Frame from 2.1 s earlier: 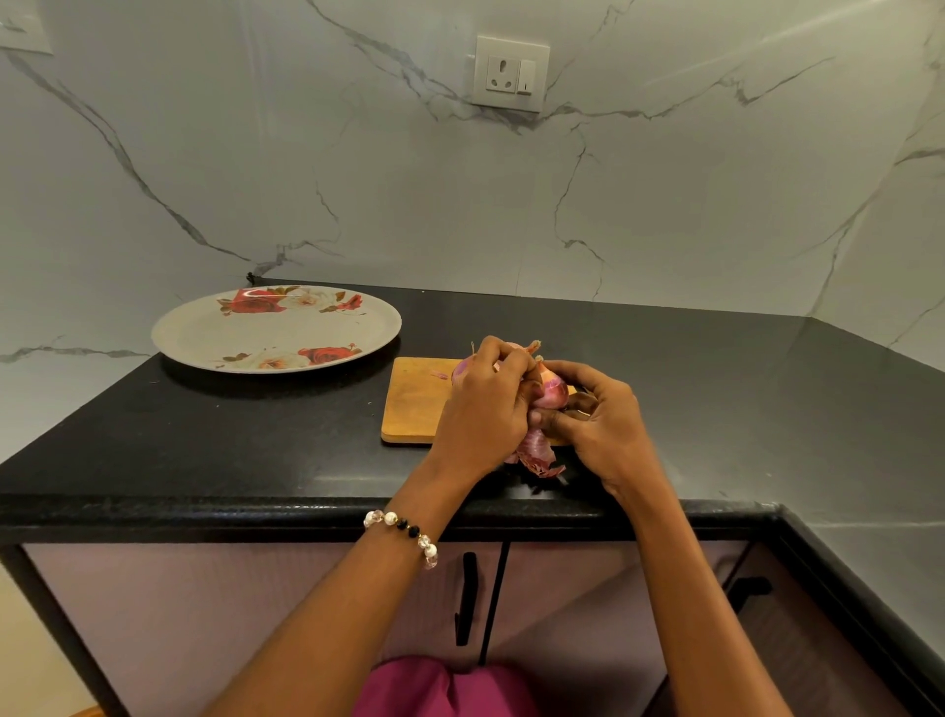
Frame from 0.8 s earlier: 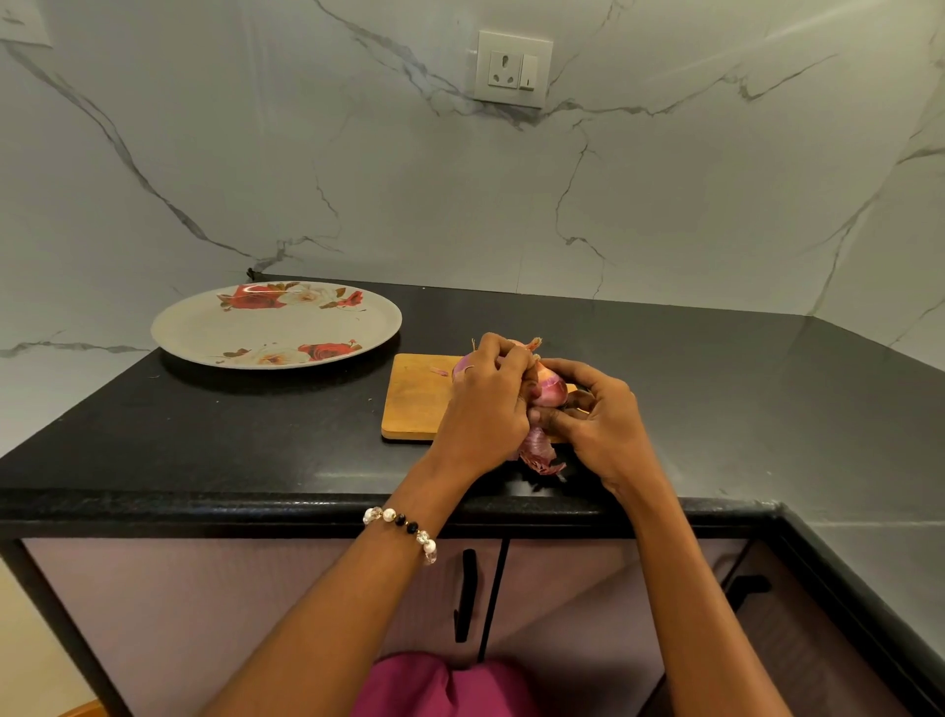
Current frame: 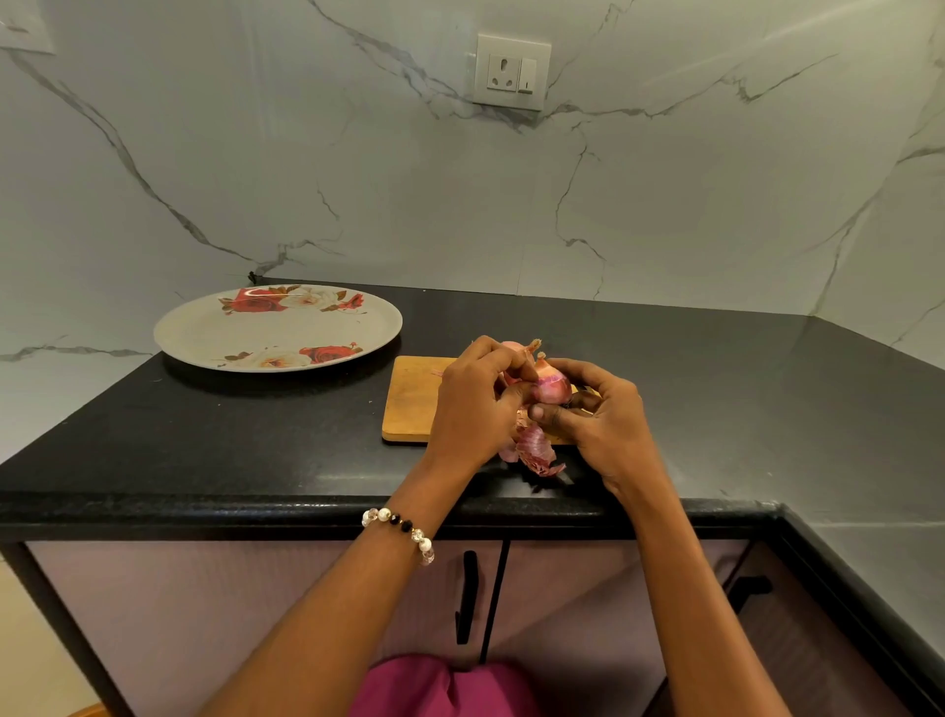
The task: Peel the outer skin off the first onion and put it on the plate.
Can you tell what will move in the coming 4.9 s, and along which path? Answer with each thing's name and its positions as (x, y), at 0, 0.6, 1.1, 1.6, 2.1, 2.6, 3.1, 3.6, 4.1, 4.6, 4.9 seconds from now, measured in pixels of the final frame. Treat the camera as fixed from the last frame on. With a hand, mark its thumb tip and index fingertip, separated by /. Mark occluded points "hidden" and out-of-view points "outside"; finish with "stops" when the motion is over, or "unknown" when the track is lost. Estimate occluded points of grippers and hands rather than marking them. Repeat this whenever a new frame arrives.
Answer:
red onion: (551, 384) (551, 384) (548, 384) (567, 369) (558, 378) (556, 379) (555, 377) (550, 379) (546, 378) (563, 369) (553, 375)
left hand: (524, 384)/(531, 372) (524, 383)/(532, 371) (513, 388)/(527, 373) (516, 389)/(529, 380) (532, 377)/(539, 356) (527, 381)/(534, 371) (536, 368)/(530, 348) (526, 381)/(526, 357) (516, 389)/(525, 359) (515, 361)/(526, 358) (540, 370)/(532, 344)
right hand: (527, 414)/(543, 365) (530, 413)/(543, 366) (530, 415)/(541, 366) (555, 392)/(567, 353) (547, 402)/(552, 360) (545, 407)/(548, 365) (541, 408)/(553, 354) (538, 412)/(551, 354) (540, 408)/(552, 354) (580, 370)/(559, 359) (562, 385)/(551, 353)

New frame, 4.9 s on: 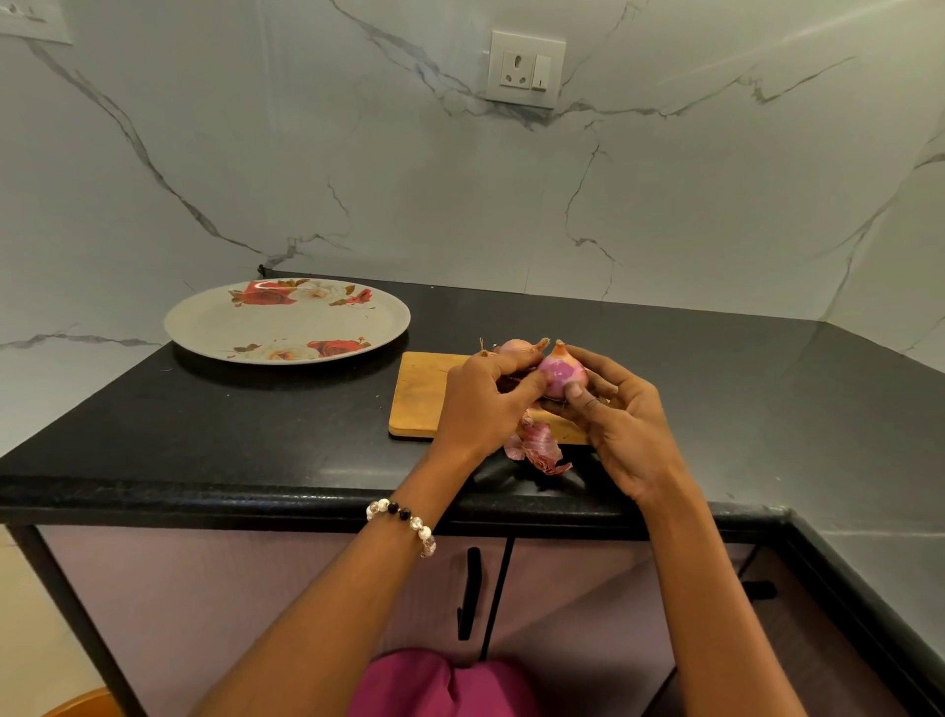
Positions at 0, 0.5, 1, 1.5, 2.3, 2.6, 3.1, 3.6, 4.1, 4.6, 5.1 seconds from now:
left hand: (549, 369)/(541, 342) (524, 369)/(531, 351) (534, 370)/(536, 357) (527, 385)/(533, 356) (526, 387)/(533, 365) (545, 389)/(544, 364) (533, 382)/(540, 365) (539, 395)/(542, 364) (536, 377)/(537, 369) (531, 392)/(535, 372) (528, 396)/(534, 373)
right hand: (571, 384)/(560, 352) (572, 382)/(560, 348) (566, 392)/(557, 348) (564, 382)/(553, 346) (571, 388)/(559, 347) (564, 390)/(560, 349) (564, 383)/(561, 349) (560, 398)/(559, 354) (561, 400)/(556, 354) (546, 399)/(544, 355) (547, 407)/(544, 356)

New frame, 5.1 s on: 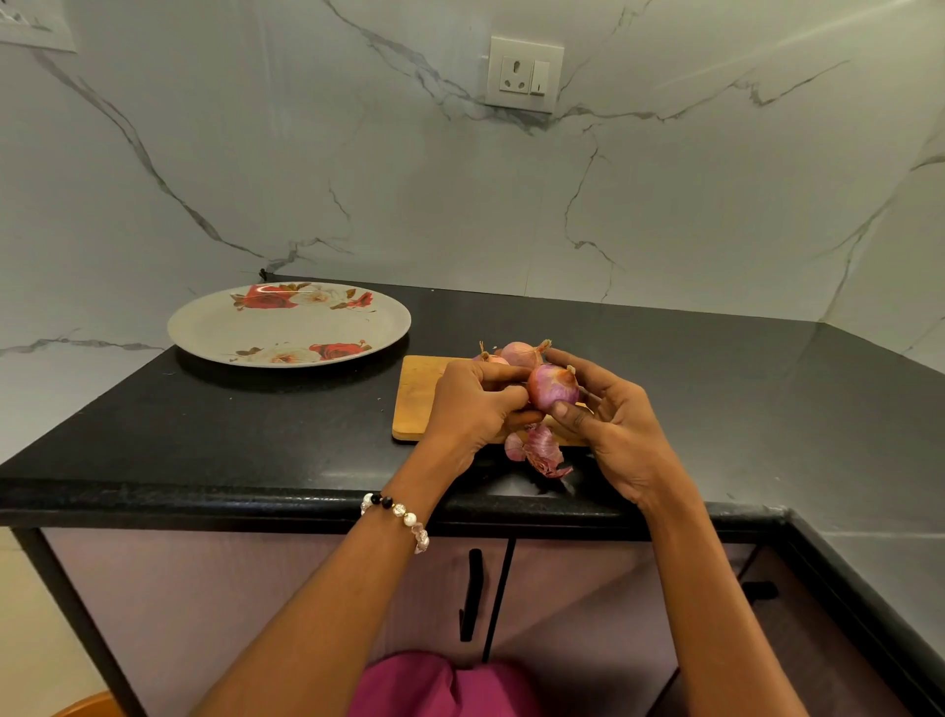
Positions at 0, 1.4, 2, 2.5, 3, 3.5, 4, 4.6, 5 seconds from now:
left hand: (529, 398)/(534, 375) (540, 385)/(543, 374) (527, 387)/(537, 371) (531, 400)/(537, 377) (536, 382)/(536, 378) (533, 394)/(532, 400) (517, 384)/(529, 361) (530, 390)/(535, 375) (515, 392)/(526, 367)

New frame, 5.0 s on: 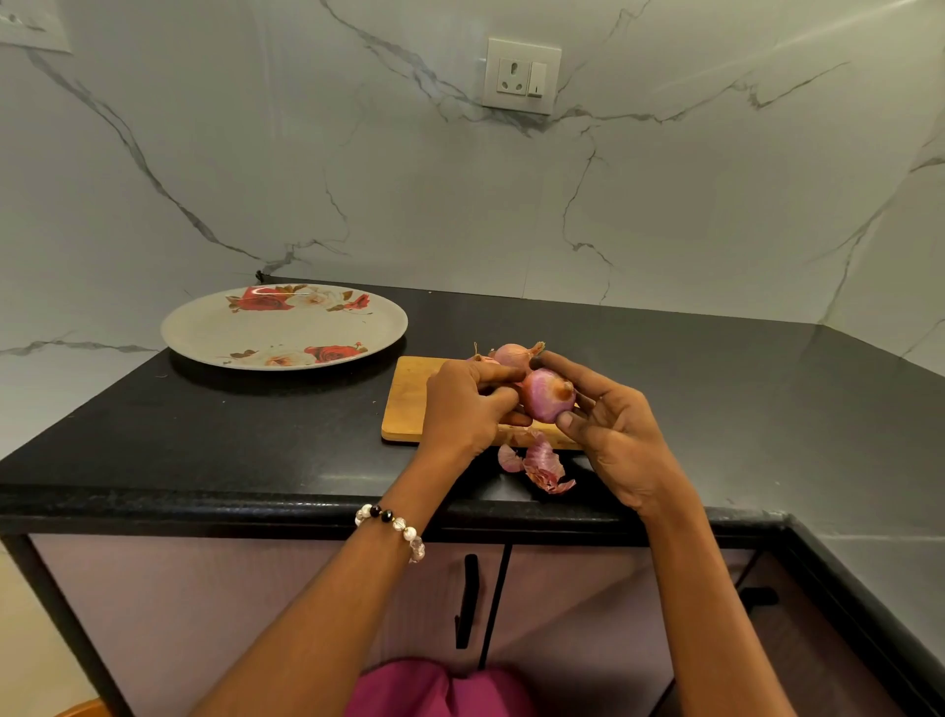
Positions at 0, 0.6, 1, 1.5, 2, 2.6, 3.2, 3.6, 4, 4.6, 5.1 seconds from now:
red onion: (546, 395) (543, 381) (555, 384) (549, 394) (553, 395) (554, 392) (556, 394) (567, 379) (560, 386) stops
left hand: (511, 395)/(522, 370) (557, 408)/(544, 340) (550, 384)/(547, 355) (536, 401)/(541, 370) (544, 394)/(543, 376) (527, 381)/(535, 369) (527, 392)/(529, 396) (514, 385)/(516, 369) (542, 387)/(540, 370) (532, 403)/(537, 383) (516, 376)/(529, 367)
right hand: (553, 423)/(540, 364) (550, 405)/(558, 351) (553, 411)/(554, 355) (561, 410)/(559, 345) (569, 416)/(559, 349) (544, 418)/(558, 348) (535, 423)/(552, 353) (559, 397)/(578, 342) (548, 411)/(569, 349) (540, 419)/(555, 357) (554, 405)/(563, 351)

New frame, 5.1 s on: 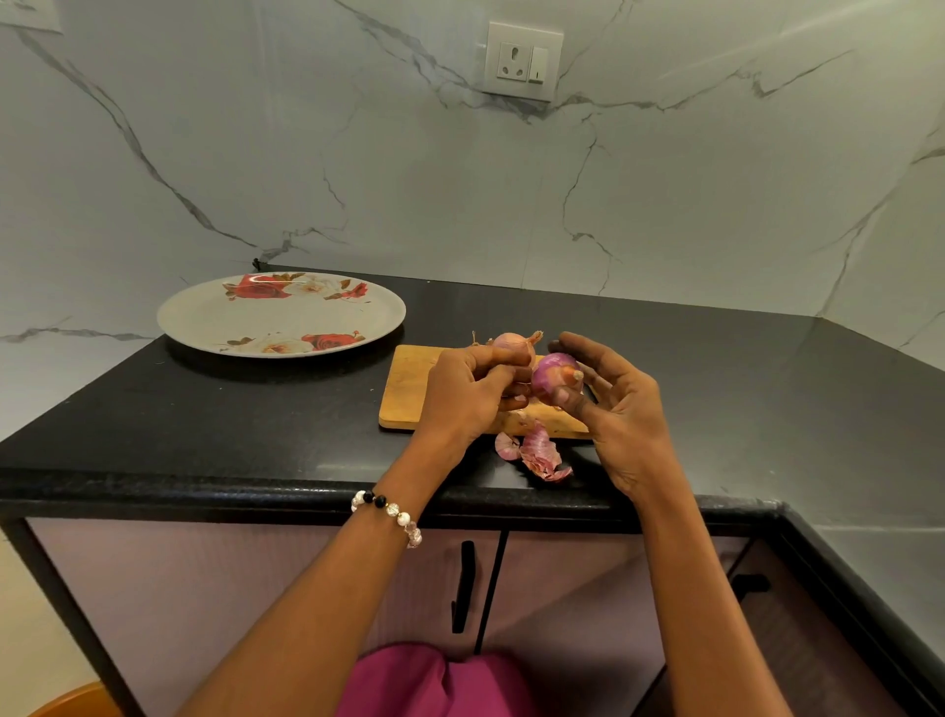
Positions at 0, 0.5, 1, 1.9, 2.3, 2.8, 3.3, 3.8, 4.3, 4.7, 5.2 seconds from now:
red onion: (557, 378) (555, 388) (552, 386) (578, 370) (568, 377) stops
left hand: (514, 365)/(527, 356) (534, 380)/(532, 373) (520, 382)/(526, 372) (520, 383)/(522, 373) (544, 381)/(542, 350) (548, 383)/(542, 363) (544, 377)/(545, 355) (550, 381)/(543, 368) (548, 378)/(541, 365) (554, 390)/(547, 378) (557, 380)/(546, 361)
right hand: (552, 394)/(561, 340) (561, 388)/(555, 339) (557, 391)/(554, 339) (590, 369)/(587, 330) (589, 366)/(571, 341) (591, 366)/(558, 350) (593, 366)/(559, 352) (595, 366)/(561, 351) (593, 365)/(559, 350) (596, 359)/(565, 345) (580, 368)/(560, 342)

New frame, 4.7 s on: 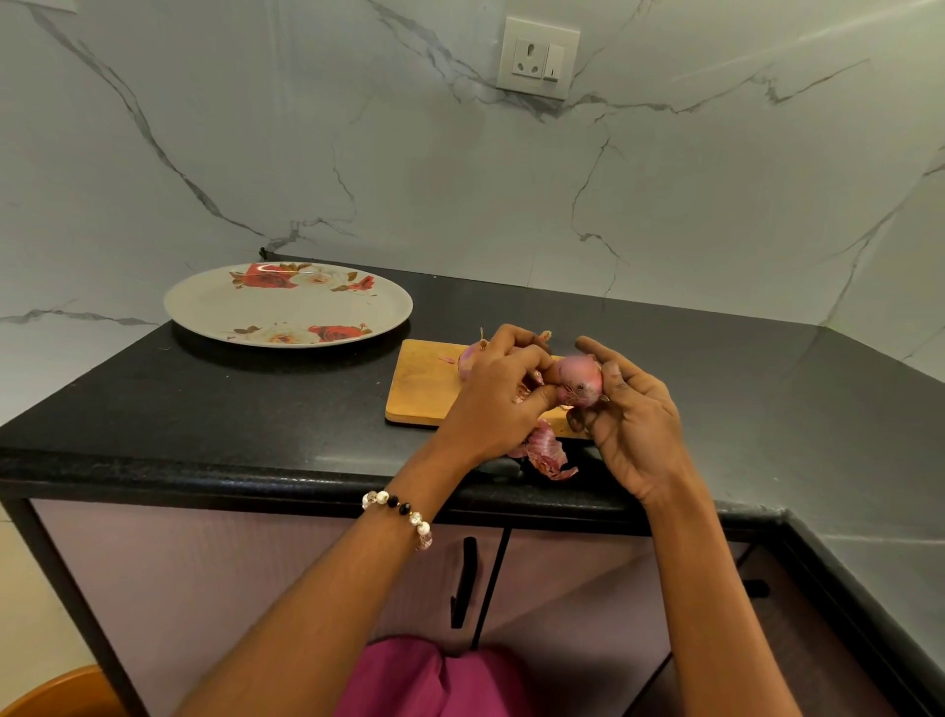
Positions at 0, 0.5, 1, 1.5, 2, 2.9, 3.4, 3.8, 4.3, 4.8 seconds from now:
left hand: (563, 389)/(555, 377) (566, 380)/(556, 360) (555, 382)/(552, 367) (518, 370)/(533, 369) (555, 377)/(554, 360) (551, 380)/(545, 379) (552, 368)/(558, 346) (554, 379)/(551, 365) (552, 379)/(547, 367) (556, 373)/(554, 356)
right hand: (605, 360)/(574, 345) (589, 368)/(569, 341) (586, 369)/(565, 347) (596, 364)/(576, 343) (590, 366)/(575, 343) (602, 364)/(586, 343) (589, 369)/(585, 338) (576, 379)/(580, 341) (573, 384)/(577, 345) (579, 378)/(580, 344)

